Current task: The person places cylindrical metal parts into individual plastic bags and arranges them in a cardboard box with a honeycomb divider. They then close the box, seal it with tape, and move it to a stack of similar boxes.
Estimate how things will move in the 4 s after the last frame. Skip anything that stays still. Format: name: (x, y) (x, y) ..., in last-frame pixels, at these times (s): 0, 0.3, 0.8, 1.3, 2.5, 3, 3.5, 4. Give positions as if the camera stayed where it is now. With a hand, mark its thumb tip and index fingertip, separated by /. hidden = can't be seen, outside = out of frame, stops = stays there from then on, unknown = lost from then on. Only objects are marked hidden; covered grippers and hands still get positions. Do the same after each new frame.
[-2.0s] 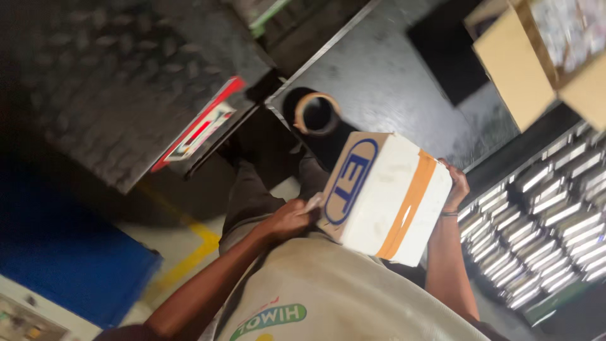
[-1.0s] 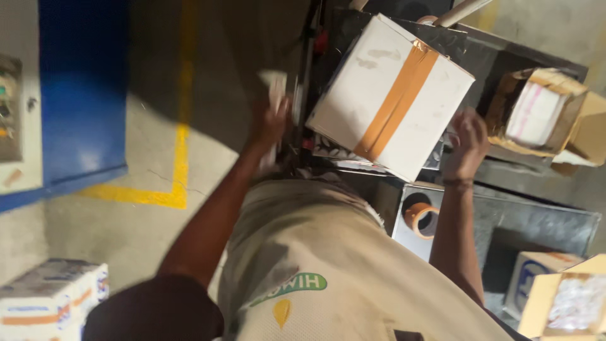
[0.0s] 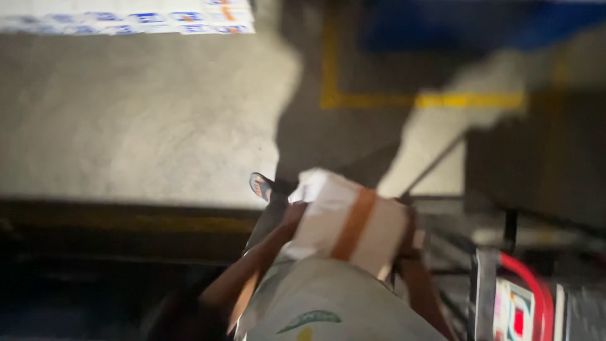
white taped carton: (348, 225) (239, 193) (192, 149) outside hidden hidden hidden hidden
bundle of pink-striped plastic bags: (305, 185) (185, 212) (187, 89) outside (362, 72) (386, 176) (405, 222) (421, 270)
left hand: (313, 201)/(315, 200) (194, 210)/(206, 204) (185, 183)/(193, 180) outside/(188, 3) (350, 74)/(357, 71) (379, 194)/(377, 189) (399, 232)/(396, 228) (412, 284)/(409, 276)
right hand: (407, 207)/(396, 194) (237, 134)/(229, 132) (135, 94)/(136, 98) outside (226, 117)/(224, 113) (305, 292)/(298, 281) (333, 340)/(335, 336) outside

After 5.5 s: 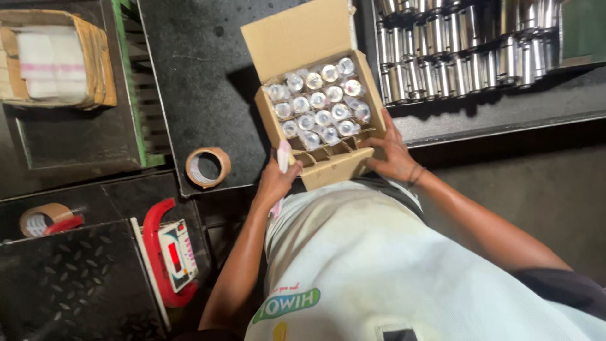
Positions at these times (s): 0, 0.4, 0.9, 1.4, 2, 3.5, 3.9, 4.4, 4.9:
bundle of pink-striped plastic bags: (282, 170) (281, 164) (310, 152) (340, 146) (319, 123) (324, 152) (330, 127) (316, 125) (323, 123)
clear plastic bag: hidden hidden hidden hidden hidden (323, 125) (354, 140) (347, 122) (351, 120)
left hand: (300, 163)/(285, 149) (287, 141)/(279, 128) (312, 134)/(312, 124) (335, 122)/(339, 111) (331, 125)/(320, 135) (313, 129)/(310, 115) (345, 137)/(337, 132) (330, 123)/(322, 128) (335, 120)/(326, 124)
right hand: (368, 160)/(363, 145) (367, 118)/(364, 98) (341, 130)/(344, 119) (370, 107)/(369, 107) (408, 64)/(438, 42) (339, 126)/(341, 120) (367, 138)/(361, 111) (383, 90)/(403, 83) (404, 80)/(397, 97)

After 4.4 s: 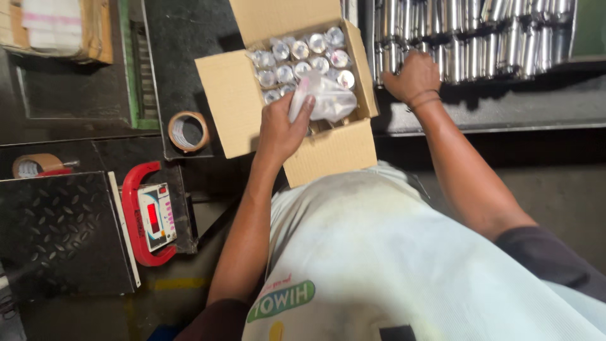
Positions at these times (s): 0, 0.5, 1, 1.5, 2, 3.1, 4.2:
bundle of pink-striped plastic bags: (300, 99) (307, 98) (270, 150) (265, 159) (280, 131) (342, 113) (278, 151)
clear plastic bag: (331, 99) (337, 98) (304, 126) hidden hidden hidden hidden
shiny metal cylinder: hidden (388, 67) (311, 129) hidden hidden hidden hidden
clear plastic bag: hidden hidden hidden hidden (314, 110) (289, 117) (309, 130)
left hand: (313, 99)/(307, 104) (319, 96)/(311, 100) (262, 119)/(268, 120) (266, 145)/(274, 138) (295, 103)/(299, 105) (337, 112)/(340, 108) (288, 124)/(291, 131)
right hand: (383, 76)/(404, 70) (399, 62)/(392, 82) (309, 117)/(297, 119) (286, 128)/(282, 117) (318, 108)/(330, 103) (353, 117)/(346, 100) (325, 138)/(327, 122)

